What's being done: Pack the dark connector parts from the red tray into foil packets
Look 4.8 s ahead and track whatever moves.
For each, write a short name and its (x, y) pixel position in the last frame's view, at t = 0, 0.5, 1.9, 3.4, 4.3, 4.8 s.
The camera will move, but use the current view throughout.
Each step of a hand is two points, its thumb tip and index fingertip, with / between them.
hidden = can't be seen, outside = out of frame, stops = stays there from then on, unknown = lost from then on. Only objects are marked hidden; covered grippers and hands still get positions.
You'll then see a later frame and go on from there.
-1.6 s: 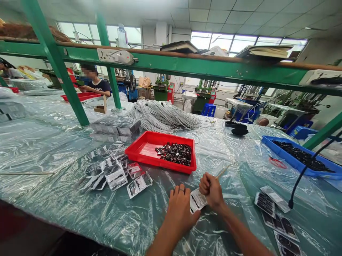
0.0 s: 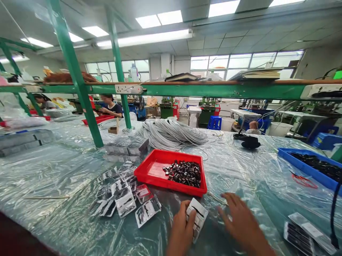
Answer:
thin wooden stick: (219, 201) (222, 190) stops
silver foil packet: (196, 218) (174, 175) (175, 167) (173, 165) (174, 166) (174, 168)
left hand: (195, 209)/(196, 204) (176, 164)/(175, 169) (171, 166)/(173, 168) (172, 172)/(172, 174) stops
right hand: (217, 206)/(217, 198) (178, 164)/(176, 167) (177, 163)/(180, 169) (178, 163)/(179, 168) (173, 173)/(173, 169) (174, 176)/(176, 173)

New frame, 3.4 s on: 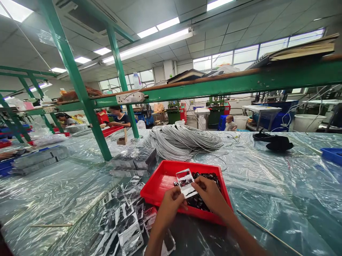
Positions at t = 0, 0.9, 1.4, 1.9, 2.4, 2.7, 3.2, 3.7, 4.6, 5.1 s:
thin wooden stick: (267, 232) (267, 232) (267, 232) (267, 232) (267, 232) (282, 251) outside outside outside outside
silver foil packet: (186, 183) (187, 185) (187, 188) (187, 188) (139, 177) hidden hidden hidden hidden hidden
left hand: (186, 193)/(186, 196) (185, 189)/(182, 194) (186, 192)/(184, 195) (190, 192)/(188, 196) (148, 180)/(146, 182) (161, 181)/(160, 186) (176, 186)/(174, 191) (207, 234)/(205, 236) outside outside
right hand: (192, 182)/(194, 188) (187, 195)/(187, 190) (189, 199)/(191, 194) (189, 196)/(190, 196) (216, 173)/(214, 171) (275, 246)/(264, 240) outside outside (228, 244)/outside outside

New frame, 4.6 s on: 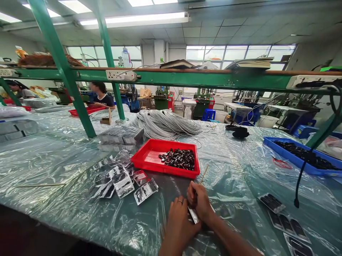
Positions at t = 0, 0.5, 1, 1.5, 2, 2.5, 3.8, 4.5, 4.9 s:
thin wooden stick: (202, 179) (202, 190) (211, 182) (219, 194) (219, 181) (228, 192) (218, 181) stops
silver foil packet: (193, 214) (192, 214) (200, 212) (200, 210) (206, 209) (207, 209) (166, 163) (167, 160) (168, 156)
left hand: (200, 220)/(191, 204) (196, 215)/(191, 208) (206, 219)/(197, 201) (203, 216)/(198, 206) (209, 215)/(202, 202) (211, 217)/(205, 205) (168, 155)/(169, 159) (164, 152)/(165, 156) (165, 155)/(167, 160)
right hand: (191, 180)/(195, 196) (191, 194)/(195, 214) (199, 181)/(202, 195) (205, 194)/(211, 213) (205, 180)/(208, 194) (216, 191)/(221, 209) (167, 158)/(170, 161) (171, 155)/(170, 155) (173, 153)/(173, 152)

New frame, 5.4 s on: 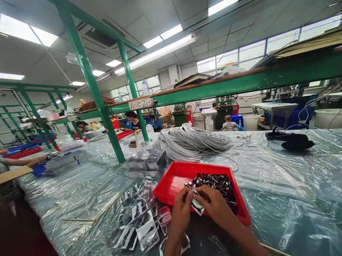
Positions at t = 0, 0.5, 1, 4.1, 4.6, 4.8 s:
silver foil packet: (197, 203) (199, 197) (199, 182) (174, 180) (182, 190) hidden
left hand: (193, 190)/(194, 200) (193, 189)/(194, 199) (195, 190)/(197, 192) (175, 171)/(173, 168) (182, 187)/(179, 182) unknown
right hand: (194, 195)/(193, 196) (206, 185)/(203, 186) (203, 182)/(206, 193) unknown

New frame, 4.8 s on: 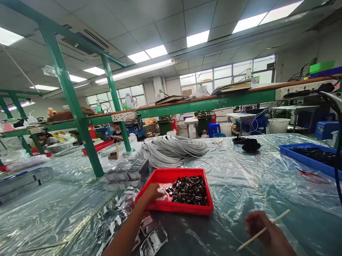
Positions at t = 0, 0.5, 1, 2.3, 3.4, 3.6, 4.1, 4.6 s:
thin wooden stick: (264, 230) (255, 233) (257, 229) (243, 250) (231, 225) (244, 238) (241, 212) (267, 247)
right hand: (259, 211)/(249, 220) (244, 221)/(243, 237) (243, 220)/(248, 246) (223, 240)/outside (215, 220)/(229, 246) (228, 233)/outside (227, 208)/(237, 229) (242, 230)/outside

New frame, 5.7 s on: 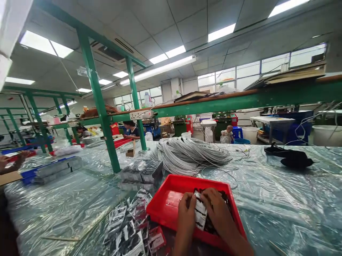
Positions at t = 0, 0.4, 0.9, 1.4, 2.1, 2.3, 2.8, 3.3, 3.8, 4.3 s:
silver foil packet: (200, 211) (202, 225) (198, 216) (205, 207) (198, 212) (201, 221) (197, 215) (198, 210) stops
left hand: (197, 195)/(197, 202) (199, 203)/(199, 208) (192, 201)/(193, 206) (195, 203)/(197, 206) (193, 201)/(194, 206) (195, 203)/(197, 206) (194, 203)/(196, 205) (195, 201)/(197, 208) (193, 200)/(195, 208) (192, 199)/(193, 210)
right hand: (199, 199)/(199, 200) (200, 211)/(204, 218) (213, 195)/(212, 195) (204, 200)/(209, 206) unknown

